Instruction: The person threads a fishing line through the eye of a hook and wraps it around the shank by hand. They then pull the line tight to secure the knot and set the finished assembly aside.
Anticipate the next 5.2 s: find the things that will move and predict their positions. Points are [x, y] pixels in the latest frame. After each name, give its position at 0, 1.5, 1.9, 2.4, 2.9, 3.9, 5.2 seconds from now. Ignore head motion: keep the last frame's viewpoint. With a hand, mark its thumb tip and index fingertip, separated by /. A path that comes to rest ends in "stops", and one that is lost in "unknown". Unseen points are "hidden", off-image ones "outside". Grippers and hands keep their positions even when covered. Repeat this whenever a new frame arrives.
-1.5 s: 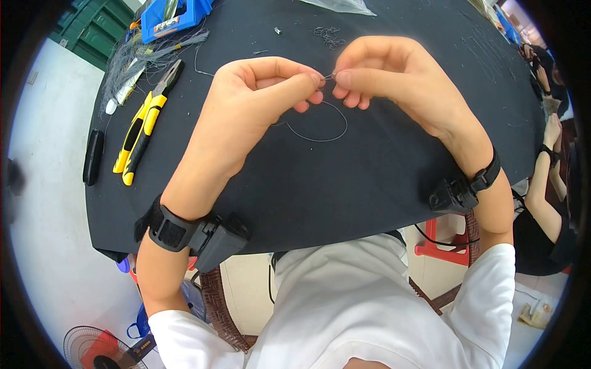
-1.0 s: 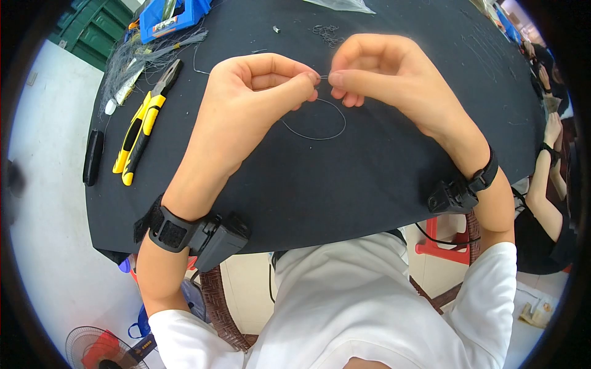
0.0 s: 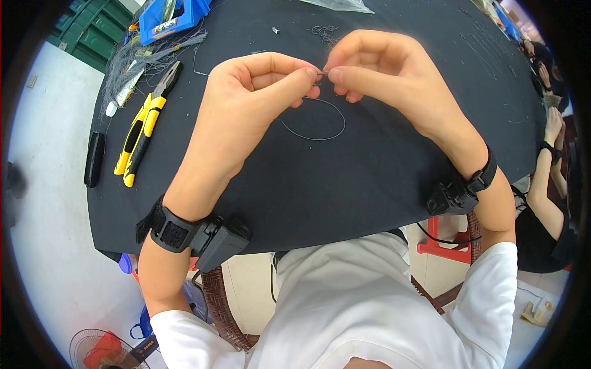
small dark fishing hook: [322, 74] [324, 72] [323, 69] [330, 76] [331, 71] [324, 73] [336, 66]
thin gray fishing line: [323, 139] [322, 140] [322, 139] [323, 139] [323, 139] [322, 139] [309, 111]
left hand: [311, 71]/[318, 69] [311, 73]/[317, 70] [308, 72]/[315, 66] [314, 75]/[320, 74] [313, 69]/[322, 72] [309, 74]/[316, 72] [309, 60]/[331, 64]
right hand: [339, 76]/[332, 74] [341, 70]/[331, 73] [342, 68]/[330, 70] [339, 79]/[337, 77] [340, 75]/[341, 73] [341, 73]/[332, 73] [344, 51]/[309, 56]

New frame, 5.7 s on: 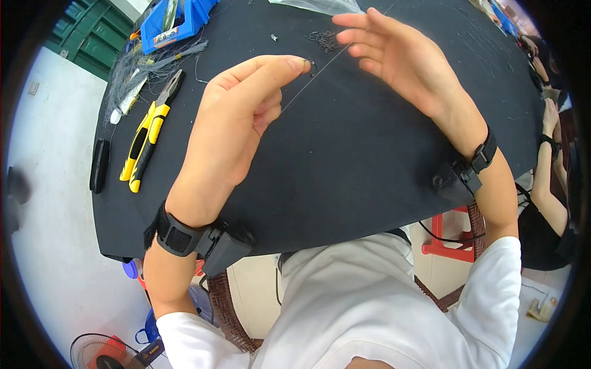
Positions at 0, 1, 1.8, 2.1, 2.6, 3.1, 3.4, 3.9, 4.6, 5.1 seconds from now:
thin gray fishing line: [317, 75] [332, 149] [332, 151] [330, 149] [330, 145] [332, 141] [331, 136] [331, 128] [330, 136] [332, 134]
right hand: [373, 13]/[337, 27] [339, 110]/[378, 128] [342, 110]/[384, 125] [341, 106]/[383, 123] [345, 106]/[388, 125] [347, 115]/[389, 127] [346, 108]/[387, 116] [349, 110]/[392, 118] [348, 104]/[373, 132] [340, 92]/[325, 89]

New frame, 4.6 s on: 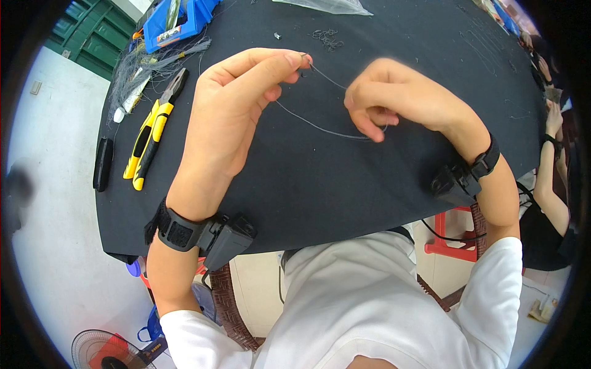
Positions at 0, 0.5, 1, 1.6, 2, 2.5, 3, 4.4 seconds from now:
small dark fishing hook: [307, 62] [313, 68] [318, 70] [319, 70] [321, 70] [324, 72] [324, 73] [328, 80]
left hand: [288, 59]/[305, 57] [293, 66]/[307, 62] [301, 69]/[314, 64] [304, 69]/[316, 67] [304, 69]/[316, 67] [305, 74]/[313, 69] [306, 77]/[313, 71] [316, 85]/[320, 79]
right hand: [350, 101]/[375, 129] [341, 89]/[327, 87] [340, 78]/[334, 79] [333, 83]/[326, 81] [333, 86]/[326, 83] [339, 80]/[336, 82] [341, 75]/[336, 83] [334, 80]/[330, 81]

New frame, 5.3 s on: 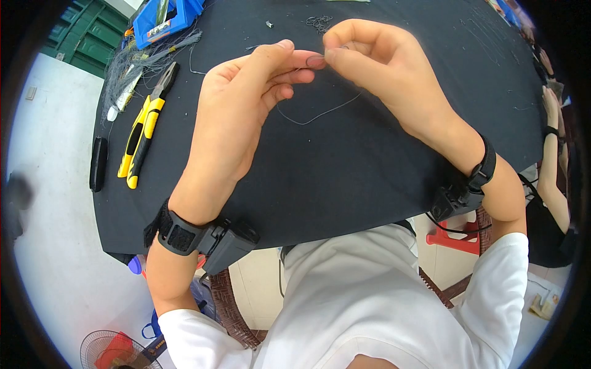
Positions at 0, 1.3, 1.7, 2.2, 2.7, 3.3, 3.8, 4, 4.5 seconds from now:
small dark fishing hook: [322, 57] [321, 59] [323, 58] [319, 56] [319, 56] [318, 57] [311, 50] stops
thin gray fishing line: [319, 116] [318, 110] [319, 111] [319, 112] [319, 113] [318, 110] [315, 104] stops
left hand: [285, 45]/[311, 57] [309, 63]/[313, 61] [313, 68]/[314, 62] [308, 63]/[313, 57] [301, 56]/[317, 57] [307, 63]/[312, 58] [296, 52]/[309, 54] stops

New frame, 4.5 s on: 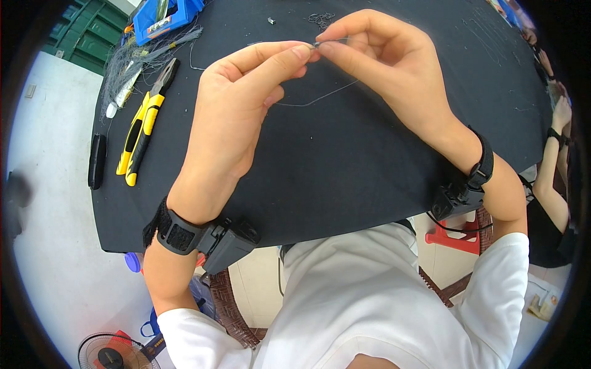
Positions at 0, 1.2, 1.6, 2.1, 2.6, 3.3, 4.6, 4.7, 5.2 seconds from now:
small dark fishing hook: [315, 46] [319, 57] [307, 49] [304, 51] [308, 57] [313, 57] [319, 55] [318, 52] [313, 46]
thin gray fishing line: [319, 99] [320, 101] [315, 107] [300, 106] [297, 86] [311, 82] [332, 74] [335, 69] [316, 77]
left hand: [300, 51]/[312, 49] [293, 49]/[309, 50] [279, 42]/[295, 47] [284, 48]/[295, 51] [291, 54]/[298, 54] [295, 55]/[298, 51] [298, 52]/[306, 44] [298, 53]/[306, 46] [288, 41]/[300, 37]
right hand: [333, 51]/[321, 39] [340, 47]/[337, 48] [323, 76]/[319, 75] [319, 88]/[316, 87] [335, 73]/[326, 67] [349, 56]/[349, 45] [367, 31]/[368, 30] [365, 29]/[369, 28] [347, 50]/[351, 52]

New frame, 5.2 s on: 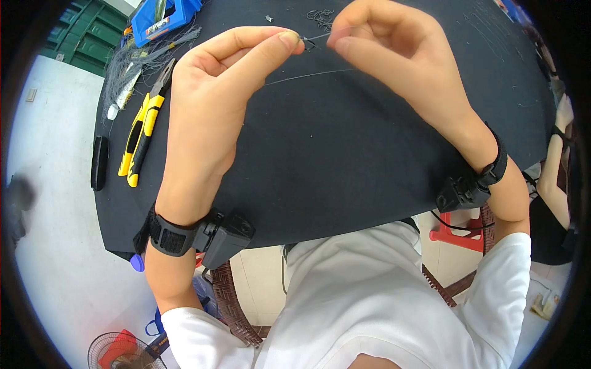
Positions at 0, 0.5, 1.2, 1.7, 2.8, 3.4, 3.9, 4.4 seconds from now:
small dark fishing hook: [308, 43] [302, 39] [312, 48] [318, 51] [314, 48] [298, 46] [298, 38] [299, 44]
thin gray fishing line: [312, 75] [318, 83] [315, 102] [320, 100] [321, 95] [311, 90] [295, 93] [306, 68]
left hand: [282, 39]/[295, 34] [279, 40]/[287, 38] [295, 44]/[306, 41] [302, 53]/[306, 45] [293, 45]/[301, 33] [279, 44]/[282, 33] [281, 37]/[285, 32] [284, 39]/[288, 34]
right hand: [343, 46]/[347, 48] [349, 26]/[344, 31] [330, 59]/[328, 46] [332, 48]/[324, 51] [338, 37]/[358, 72] [331, 41]/[322, 54] [319, 78]/[322, 82] [342, 48]/[344, 48]

